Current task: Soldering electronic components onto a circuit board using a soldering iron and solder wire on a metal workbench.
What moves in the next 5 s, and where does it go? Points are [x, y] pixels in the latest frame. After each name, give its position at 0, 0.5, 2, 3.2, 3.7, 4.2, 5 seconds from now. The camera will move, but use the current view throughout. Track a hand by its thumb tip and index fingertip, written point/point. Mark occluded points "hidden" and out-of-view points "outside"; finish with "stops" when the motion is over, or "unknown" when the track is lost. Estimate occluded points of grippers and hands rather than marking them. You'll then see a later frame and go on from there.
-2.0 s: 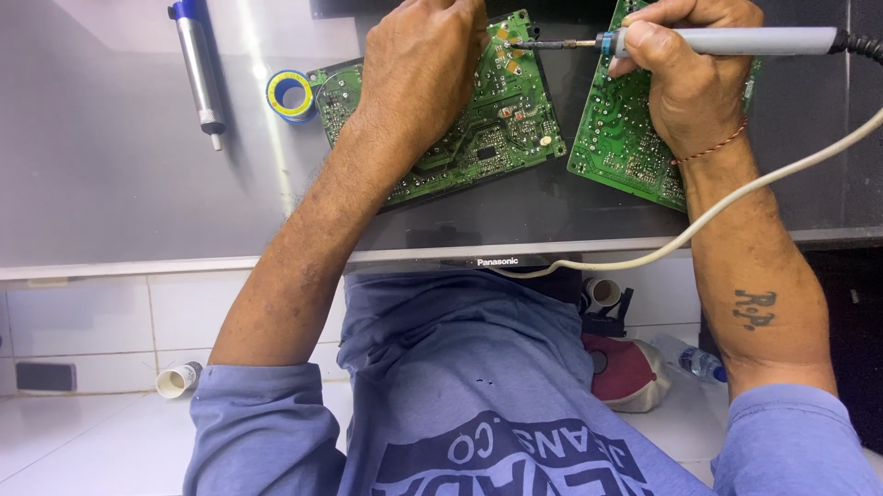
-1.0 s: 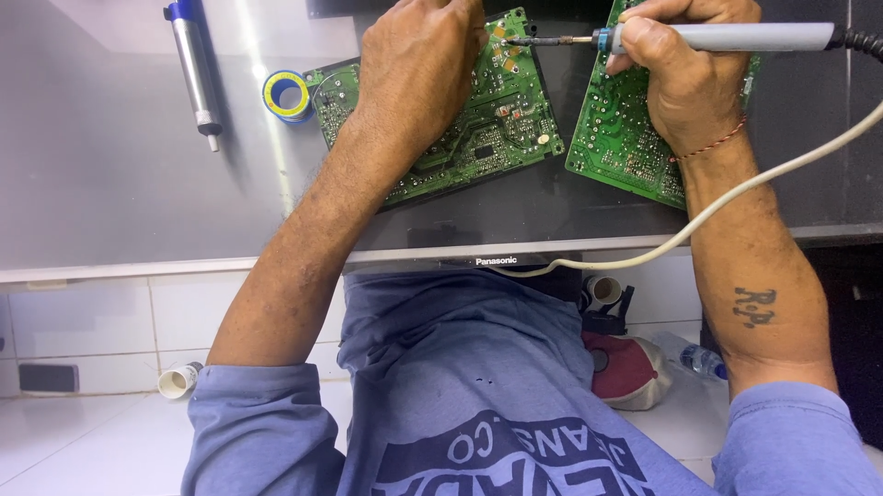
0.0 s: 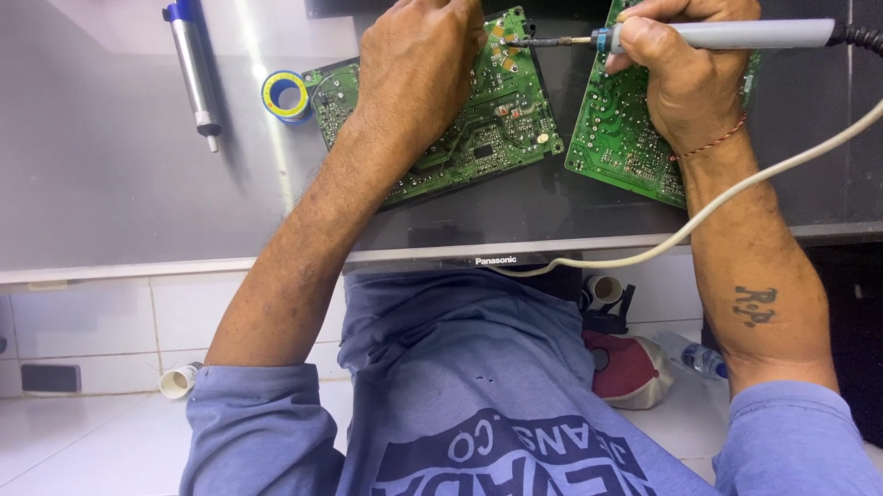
right hand: [629, 27]/[619, 27] [633, 29]/[623, 28] [631, 27]/[623, 32] [630, 20]/[633, 33] [631, 28]/[630, 39] [630, 27]/[634, 33] [630, 28]/[638, 31]

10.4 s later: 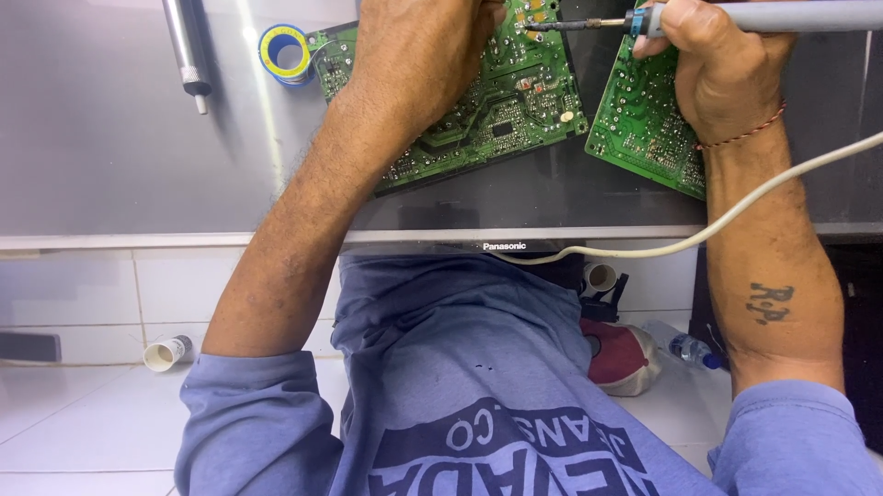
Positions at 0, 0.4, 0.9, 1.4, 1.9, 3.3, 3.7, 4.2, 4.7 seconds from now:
right hand: [673, 13]/[672, 9] [675, 20]/[671, 32] [672, 22]/[670, 41] [667, 20]/[661, 43] [666, 22]/[661, 43] [667, 20]/[664, 31] [667, 20]/[662, 33] [667, 22]/[662, 40] [673, 18]/[670, 32]

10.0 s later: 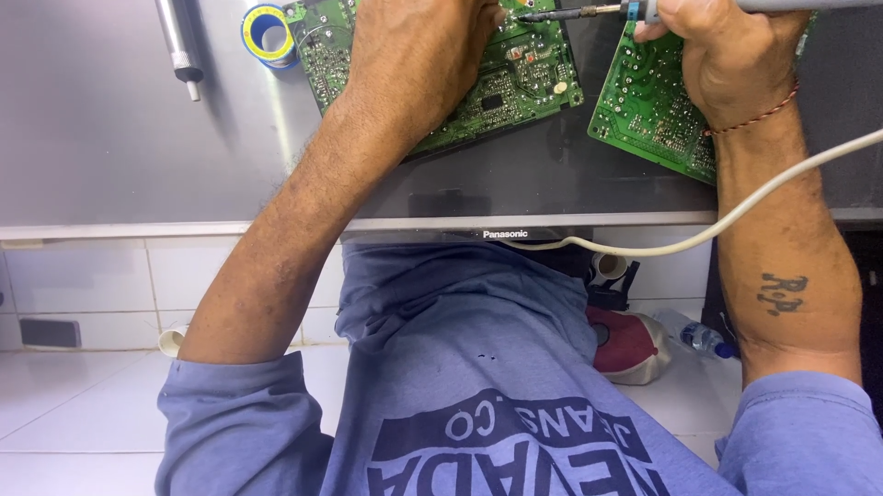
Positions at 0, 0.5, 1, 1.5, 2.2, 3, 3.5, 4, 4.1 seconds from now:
grey soldering iron: [738, 4] [739, 3] outside stops
green circuit board with orange pads: [435, 61] [435, 61] [435, 61] [435, 61] [436, 55] [420, 38] [418, 45] stops
blue and yellow solder wire spool: [270, 36] [270, 36] [270, 36] [270, 36] [270, 36] [270, 36] [197, 62] [274, 107] [304, 116]
right hand: [664, 3]/[671, 9] [656, 3]/[659, 21] outside outside outside outside outside outside outside

